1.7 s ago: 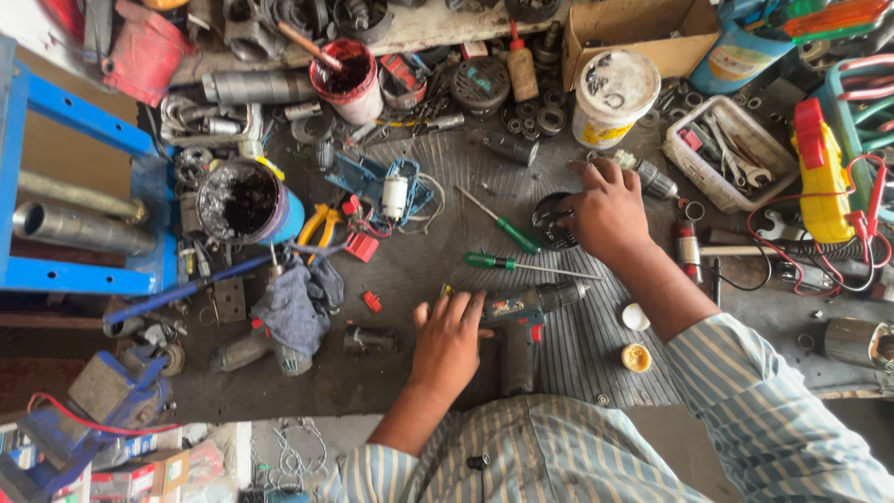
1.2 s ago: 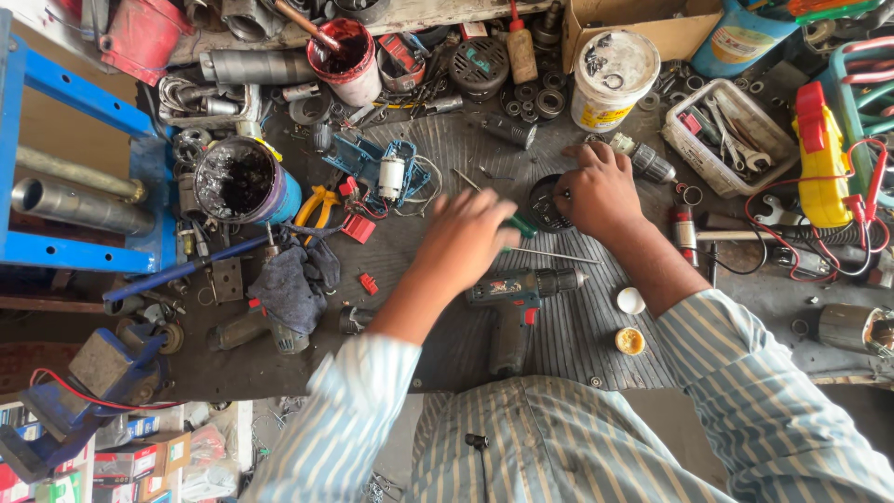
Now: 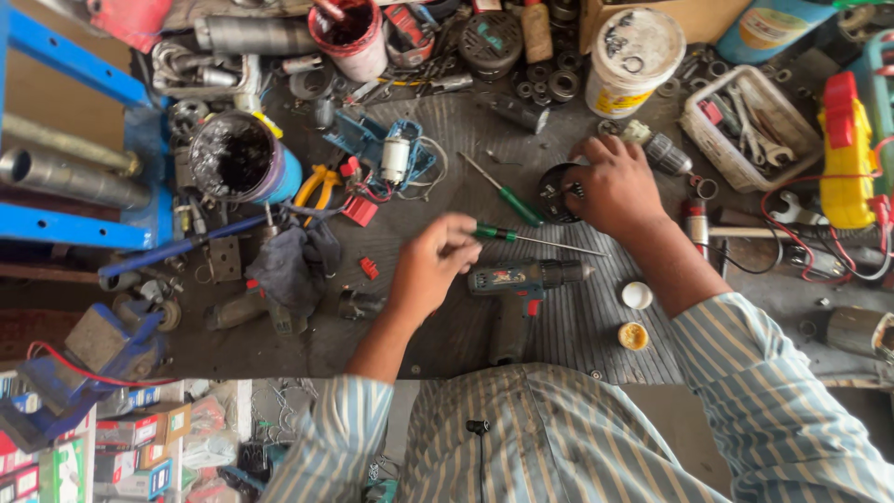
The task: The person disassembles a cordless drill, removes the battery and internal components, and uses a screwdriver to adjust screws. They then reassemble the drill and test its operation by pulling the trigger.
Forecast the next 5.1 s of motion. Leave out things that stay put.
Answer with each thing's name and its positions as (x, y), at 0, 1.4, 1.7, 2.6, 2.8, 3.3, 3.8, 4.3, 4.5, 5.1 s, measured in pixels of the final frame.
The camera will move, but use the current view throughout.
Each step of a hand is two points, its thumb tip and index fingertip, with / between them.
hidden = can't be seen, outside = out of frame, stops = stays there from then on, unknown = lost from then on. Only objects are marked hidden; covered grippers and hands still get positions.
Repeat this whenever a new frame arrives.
left hand: (475, 248)/(474, 235) (467, 270)/(465, 262) (462, 275)/(463, 265) (461, 281)/(461, 253) (454, 278)/(459, 254) (474, 272)/(486, 247) (557, 185)/(553, 186) (552, 186)/(551, 186) (551, 196)/(552, 184) (559, 236)/(550, 227)
right hand: (574, 201)/(568, 190) (572, 191)/(576, 187) (577, 185)/(579, 180) (539, 260)/(535, 251) (540, 264)/(538, 255) (555, 273)/(532, 261) (588, 194)/(590, 196) (570, 208)/(579, 202) (571, 206)/(580, 198) (576, 246)/(574, 231)

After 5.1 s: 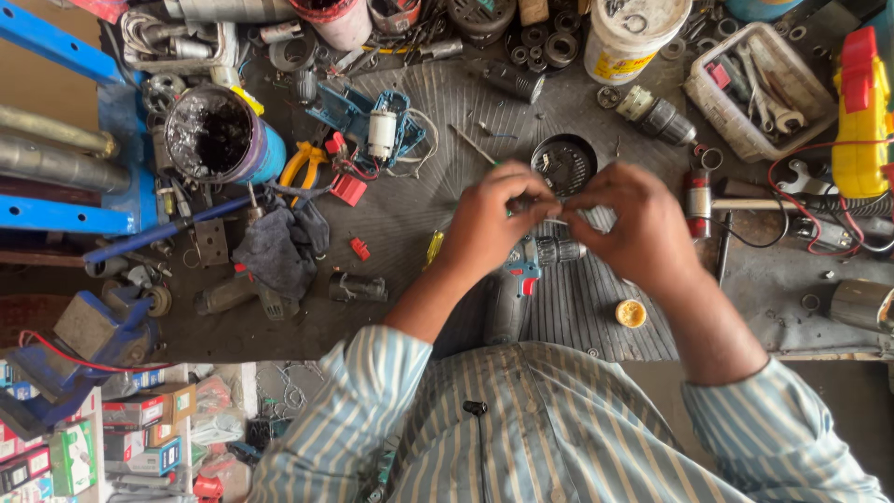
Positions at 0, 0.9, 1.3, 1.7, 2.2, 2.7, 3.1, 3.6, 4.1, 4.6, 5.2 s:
left hand: (556, 212)/(547, 202) (468, 273)/(463, 266) (463, 274)/(459, 268) (469, 274)/(471, 266) (470, 283)/(467, 276) (451, 293)/(457, 271) (442, 300)/(446, 278) (530, 194)/(537, 173) (566, 148)/(558, 153) (498, 222)/(492, 214) (491, 251)/(491, 241)
right hand: (574, 222)/(572, 206) (550, 214)/(542, 208) (541, 214)/(527, 205) (545, 214)/(532, 207) (552, 217)/(552, 199) (549, 279)/(545, 270) (547, 276)/(538, 268) (526, 271)/(540, 269) (510, 280)/(539, 271) (604, 248)/(616, 242) (558, 269)/(558, 236)

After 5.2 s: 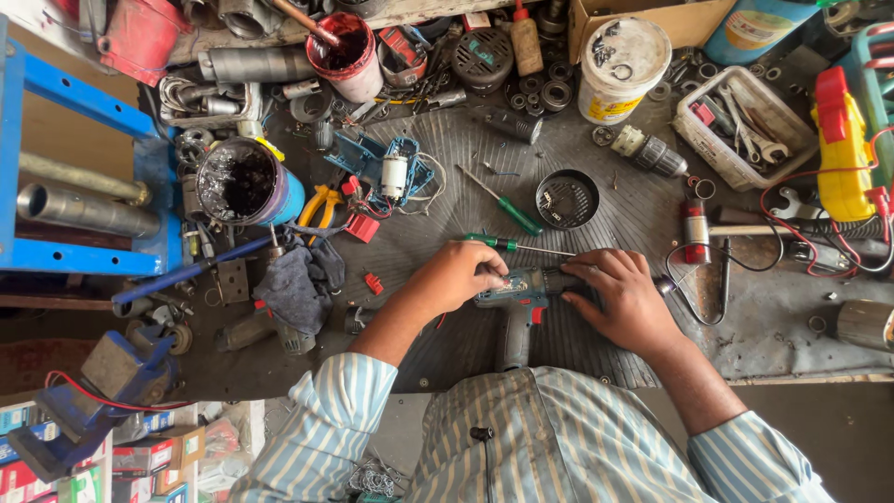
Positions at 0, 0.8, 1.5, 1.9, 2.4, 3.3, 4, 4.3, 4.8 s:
left hand: (502, 284)/(501, 274) (497, 269)/(493, 268) (499, 272)/(494, 272) (501, 276)/(493, 274) (500, 278)/(496, 272) (502, 281)/(501, 271) (559, 185)/(554, 187) (560, 186)/(556, 188) (569, 197)/(561, 190)
right hand: (568, 299)/(565, 268) (566, 301)/(563, 270) (565, 301)/(563, 270) (566, 302)/(565, 268) (572, 201)/(571, 204) (566, 197)/(569, 195) (574, 162)/(577, 140) (575, 157)/(578, 140) (591, 171)/(595, 158)

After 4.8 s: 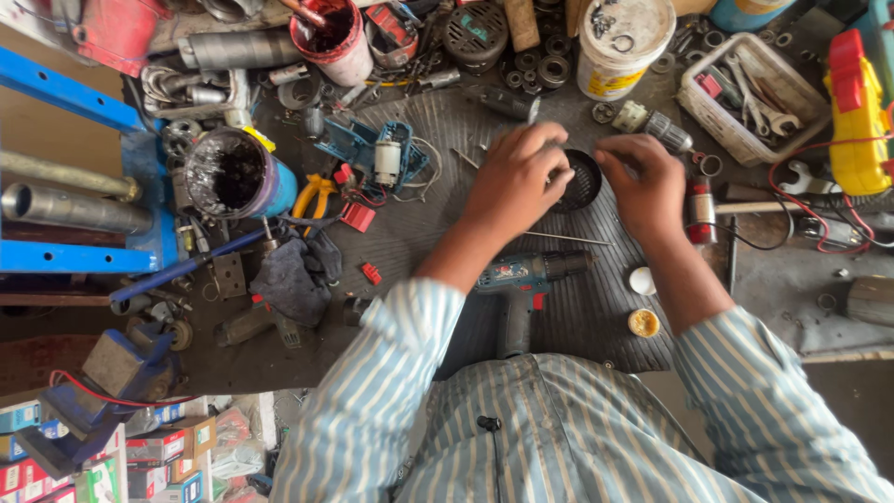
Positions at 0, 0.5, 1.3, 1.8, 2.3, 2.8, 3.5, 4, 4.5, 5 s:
long screwdriver with green and black handle: (532, 233) (532, 233) (532, 233) (532, 233) (532, 233) (532, 233) (532, 233) (448, 309) (466, 328) (483, 326)
left hand: (570, 178)/(561, 171) (499, 314)/(492, 309) (507, 304)/(503, 299) (524, 300)/(514, 297) (519, 300)/(514, 297) (459, 336)/(463, 316) (483, 216)/(488, 196) (447, 309)/(438, 283) (465, 324)/(457, 310) (480, 321)/(484, 301)
right hand: (592, 149)/(596, 136) (542, 318)/(536, 307) (552, 319)/(534, 303) (547, 312)/(546, 301) (541, 305)/(547, 302) (542, 298)/(556, 301) (529, 331)/(542, 306) (494, 327)/(518, 247) (496, 314)/(515, 240) (493, 314)/(508, 242)

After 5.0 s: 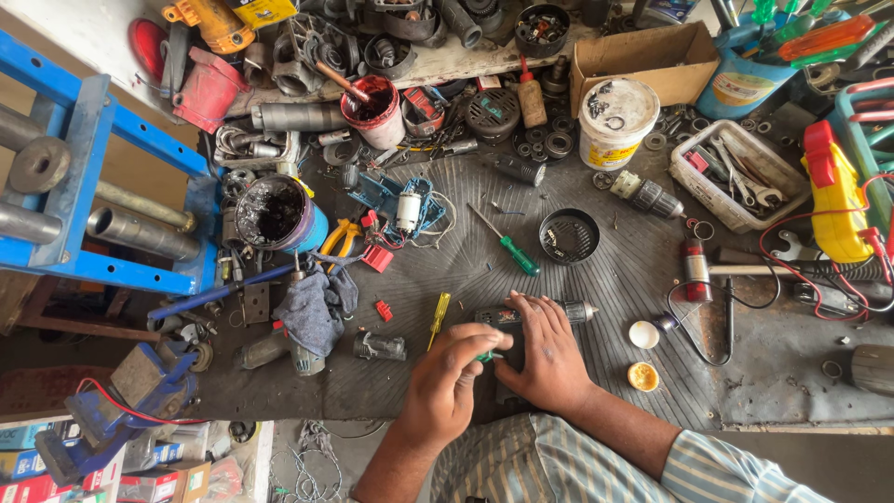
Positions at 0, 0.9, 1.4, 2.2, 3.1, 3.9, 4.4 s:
grey-blue cordless drill: (511, 326) (515, 317) (515, 317) (515, 317) (530, 325) (523, 319) (517, 320)
left hand: (483, 355)/(487, 334) (513, 375)/(510, 341) (508, 354)/(497, 319) (514, 348)/(513, 312) (498, 339)/(504, 361) (536, 366)/(534, 373) (540, 345)/(545, 355)
right hand: (500, 362)/(516, 291) (506, 371)/(490, 352) (488, 371)/(491, 341) (499, 358)/(489, 341) (504, 367)/(495, 347) (517, 356)/(507, 348) (534, 371)/(513, 349)

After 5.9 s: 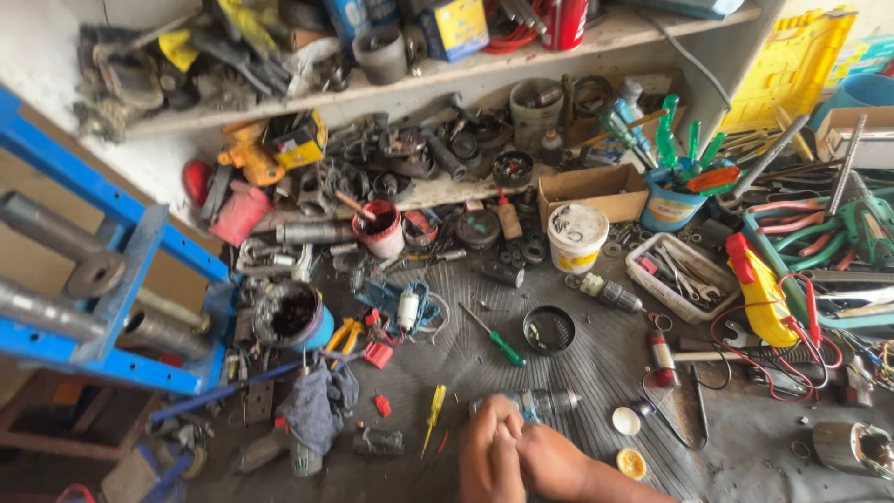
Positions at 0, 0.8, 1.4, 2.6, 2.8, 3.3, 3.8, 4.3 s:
grey-blue cordless drill: (531, 408) (521, 405) (525, 405) (504, 461) (514, 449) (515, 451) (515, 449) hidden
long screwdriver with green and black handle: hidden hidden hidden (499, 430) (514, 418) hidden hidden hidden
left hand: (509, 426)/(516, 434) (494, 439)/(505, 440) (491, 422)/(499, 430) (525, 432)/(514, 419) (535, 432)/(524, 428) (520, 428)/(541, 432) (527, 419)/(541, 425) (544, 426)/(540, 375)
right hand: (499, 451)/(492, 446) (503, 458)/(496, 440) (505, 459)/(498, 442) (517, 446)/(488, 415) (525, 419)/(523, 409) (535, 432)/(544, 420) (483, 428)/(521, 378) (408, 417)/(437, 333)

